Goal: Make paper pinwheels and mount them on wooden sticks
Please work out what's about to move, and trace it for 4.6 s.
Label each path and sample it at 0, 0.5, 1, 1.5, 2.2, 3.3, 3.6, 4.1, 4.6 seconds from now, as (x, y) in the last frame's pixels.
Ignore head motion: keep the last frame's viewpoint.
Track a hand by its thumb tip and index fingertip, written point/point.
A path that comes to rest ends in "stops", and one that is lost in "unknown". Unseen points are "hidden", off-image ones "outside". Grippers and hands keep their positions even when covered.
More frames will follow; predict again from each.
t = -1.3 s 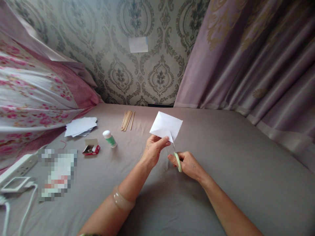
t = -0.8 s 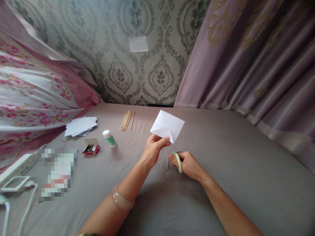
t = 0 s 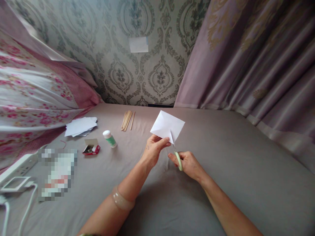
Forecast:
white paper square (pinwheel): (168, 126) (167, 130) (167, 139) (168, 152) (168, 155) (168, 155) (168, 155) (168, 149) (171, 151)
green-handled scissors: (177, 155) (176, 157) (198, 171) (234, 181) (238, 182) (241, 187) stops
green and white glue stick: (110, 138) (110, 138) (110, 138) (110, 138) (111, 140) (134, 132) (168, 138) (187, 131) (187, 142)
left hand: (171, 138)/(167, 135) (169, 137)/(166, 136) (164, 143)/(163, 141) (164, 151)/(162, 150) (117, 146)/(113, 146) (140, 137)/(137, 137) (169, 145)/(168, 141) (172, 160)/(171, 156) (173, 163)/(172, 165)
right hand: (168, 156)/(178, 166) (167, 159)/(178, 168) (191, 175)/(209, 184) (224, 183)/(247, 196) (231, 184)/(248, 203) (170, 156)/(172, 155) (169, 146)/(169, 138) (187, 131)/(185, 131) (186, 141)/(185, 142)

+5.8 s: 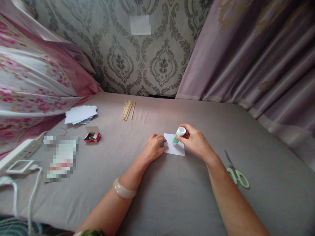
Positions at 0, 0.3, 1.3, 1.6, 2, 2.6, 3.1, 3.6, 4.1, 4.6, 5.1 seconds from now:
right hand: (177, 138)/(178, 130) (176, 139)/(175, 129) (174, 136)/(176, 133) (177, 136)/(173, 129) (175, 136)/(178, 132) (176, 136)/(178, 132) (179, 134)/(180, 130) (179, 136)/(180, 134) (180, 134)/(182, 137) (178, 135)/(179, 137) (173, 133)/(180, 133)

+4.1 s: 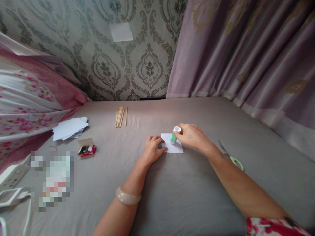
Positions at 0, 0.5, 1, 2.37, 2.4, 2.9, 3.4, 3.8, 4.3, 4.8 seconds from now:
green and white glue stick: (175, 134) (174, 136) (174, 136) (180, 131) (180, 132) (174, 135) (176, 134) (194, 126) (170, 132) (158, 131)
left hand: (166, 149)/(166, 143) (166, 149)/(166, 144) (166, 149)/(166, 144) (166, 149)/(166, 143) (166, 149)/(166, 143) (166, 149)/(166, 144) (166, 149)/(166, 144) (167, 149)/(165, 143) (172, 140)/(169, 134) (165, 135)/(162, 135)
right hand: (176, 132)/(178, 135) (174, 134)/(175, 135) (170, 133)/(176, 131) (181, 125)/(182, 125) (181, 126)/(181, 125) (174, 133)/(173, 130) (171, 127)/(181, 129) (202, 119)/(203, 129) (176, 136)/(173, 140) (174, 142)/(170, 144)

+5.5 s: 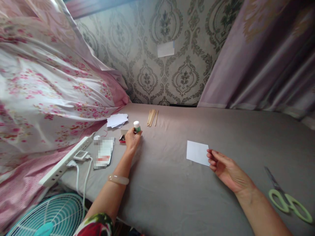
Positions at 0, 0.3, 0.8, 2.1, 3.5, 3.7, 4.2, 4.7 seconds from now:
left hand: (141, 132)/(139, 132) (141, 132)/(139, 132) (142, 132)/(139, 132) (189, 154)/(196, 155) (196, 159)/(196, 160) (197, 159)/(197, 159) stops
right hand: (211, 153)/(208, 152) (214, 153)/(212, 151) (225, 149)/(222, 149) (201, 162)/(199, 161) (203, 155)/(200, 157) (203, 154)/(200, 156) (203, 154)/(199, 153) (202, 155)/(197, 152)

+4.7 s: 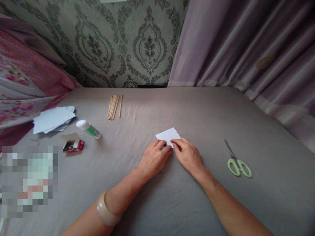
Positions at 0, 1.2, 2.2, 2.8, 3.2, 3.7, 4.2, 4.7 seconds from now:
white paper square (pinwheel): (168, 136) (168, 138) (172, 143) (171, 140) (171, 138) (171, 137) (170, 136) (166, 135)
left hand: (170, 152)/(171, 148) (170, 153)/(169, 153) (161, 148)/(164, 147) (157, 139)/(161, 138) (168, 152)/(169, 150) (167, 152)/(168, 148) (170, 153)/(169, 149) (170, 154)/(169, 150)
right hand: (175, 144)/(170, 141) (175, 145)/(169, 141) (187, 145)/(182, 139) (175, 153)/(171, 145) (173, 152)/(170, 149) (174, 148)/(170, 148) (173, 141)/(170, 141) (171, 138)/(170, 137)

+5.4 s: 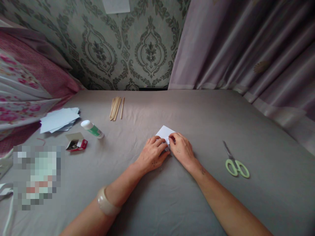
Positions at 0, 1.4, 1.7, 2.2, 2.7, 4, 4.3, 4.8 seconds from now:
white paper square (pinwheel): (165, 134) (165, 134) (165, 135) (165, 135) (164, 136) (166, 137) (166, 138) (166, 142)
left hand: (169, 152)/(169, 148) (168, 151)/(169, 148) (166, 149)/(169, 147) (163, 145)/(168, 144) (149, 136)/(153, 135) (170, 154)/(170, 151) (162, 148)/(161, 148) (154, 138)/(158, 137)
right hand: (171, 138)/(168, 139) (170, 138)/(167, 138) (170, 138)/(167, 138) (170, 140)/(167, 140) (175, 139)/(167, 140) (181, 133)/(176, 131) (179, 137)/(176, 137) (170, 150)/(172, 156)

